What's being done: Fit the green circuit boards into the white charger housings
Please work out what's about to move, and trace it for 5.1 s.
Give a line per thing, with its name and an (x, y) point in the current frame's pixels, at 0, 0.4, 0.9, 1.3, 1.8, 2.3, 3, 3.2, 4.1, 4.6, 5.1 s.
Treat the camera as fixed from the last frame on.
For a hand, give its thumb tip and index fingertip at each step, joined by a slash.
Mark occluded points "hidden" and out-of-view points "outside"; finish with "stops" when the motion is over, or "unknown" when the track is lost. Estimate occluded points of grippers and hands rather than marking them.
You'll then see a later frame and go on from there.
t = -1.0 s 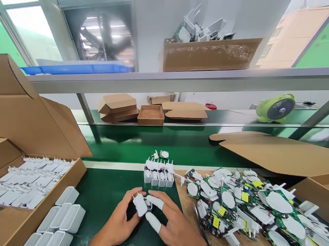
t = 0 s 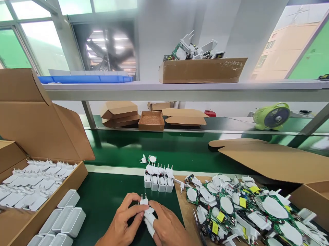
white charger housing: (145, 210) (143, 210) (145, 213) (146, 213) (147, 212) (146, 212) (146, 211) (148, 203) (147, 210) (145, 210) (142, 212)
green circuit board with plug: (147, 208) (145, 208) (146, 209) (147, 210) (148, 209) (148, 208) (147, 207) (152, 199) (149, 204) (148, 207) (144, 211)
green circuit board with plug: (152, 159) (152, 159) (152, 159) (141, 160) (137, 207) (124, 220) stops
left hand: (141, 210)/(149, 206) (137, 202)/(141, 203) (138, 166)/(137, 160) (135, 158)/(133, 156) (135, 204)/(142, 193) (138, 207)/(146, 198) (129, 190)/(132, 183) (121, 189)/(123, 183) (148, 215)/(140, 192) (146, 217)/(141, 189) (147, 217)/(138, 192)
right hand: (161, 228)/(150, 223) (160, 227)/(145, 218) (158, 225)/(146, 213) (158, 226)/(148, 213) (157, 221)/(145, 213) (157, 221)/(145, 212) (157, 219)/(145, 211) (158, 211)/(147, 203) (152, 204)/(149, 210) (151, 214)/(149, 200) (153, 221)/(151, 203)

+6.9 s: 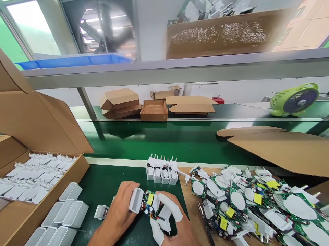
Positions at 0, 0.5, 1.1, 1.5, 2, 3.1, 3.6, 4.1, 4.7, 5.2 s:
white charger housing: (136, 200) (138, 203) (139, 207) (139, 206) (139, 208) (137, 207) (139, 208) (142, 209) (141, 206) (140, 206)
green circuit board with plug: (151, 203) (147, 207) (147, 208) (146, 206) (146, 207) (146, 208) (148, 209) (149, 211) (147, 208) (147, 206)
left hand: (136, 200)/(139, 186) (139, 201)/(143, 188) (141, 203)/(144, 191) stops
right hand: (160, 219)/(157, 196) (159, 223)/(155, 199) stops

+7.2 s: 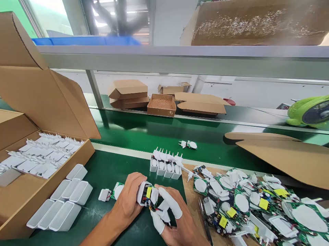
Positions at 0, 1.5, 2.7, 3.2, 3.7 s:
white charger housing: (142, 193) (143, 195) hidden hidden (149, 202)
green circuit board with plug: (192, 145) (192, 145) (192, 145) (252, 177) hidden
left hand: (143, 191)/(148, 179) (146, 192)/(149, 180) (161, 147)/(158, 147) (198, 145)/(192, 150) (228, 190)/(215, 180)

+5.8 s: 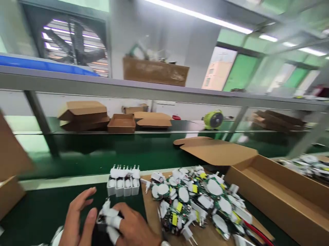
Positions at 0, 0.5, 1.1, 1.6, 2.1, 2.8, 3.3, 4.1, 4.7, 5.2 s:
white charger housing: (103, 219) (93, 211) (101, 212) (98, 220) (98, 225) (103, 211) (105, 185) (95, 156) (69, 161) (69, 161)
green circuit board with plug: (104, 215) (94, 207) (101, 208) (103, 209) (103, 208) (104, 206) (105, 181) (96, 153) (70, 156) (70, 156)
green circuit board with plug: (58, 237) (58, 237) (58, 237) (58, 237) (58, 237) (58, 237) (58, 237) (58, 237) (58, 237) (94, 201)
row of white chargers: (123, 183) (123, 183) (123, 183) (123, 183) (123, 183) (123, 183) (123, 183) (111, 155) (87, 158) (87, 158)
left hand: (95, 207)/(94, 189) (84, 216)/(91, 196) (102, 218)/(103, 203) (110, 235)/(102, 202) (107, 233)/(101, 203) (101, 215)/(95, 189) (105, 193)/(104, 170) (98, 153)/(93, 145) outside/(3, 240) outside
right hand: (106, 230)/(97, 219) (121, 221)/(99, 212) (120, 228)/(112, 204) (112, 227)/(105, 212) (114, 214)/(103, 223) (112, 236)/(108, 212) (124, 213)/(126, 189) (116, 162)/(120, 152) (81, 238)/(74, 217) (92, 213)/(89, 193)

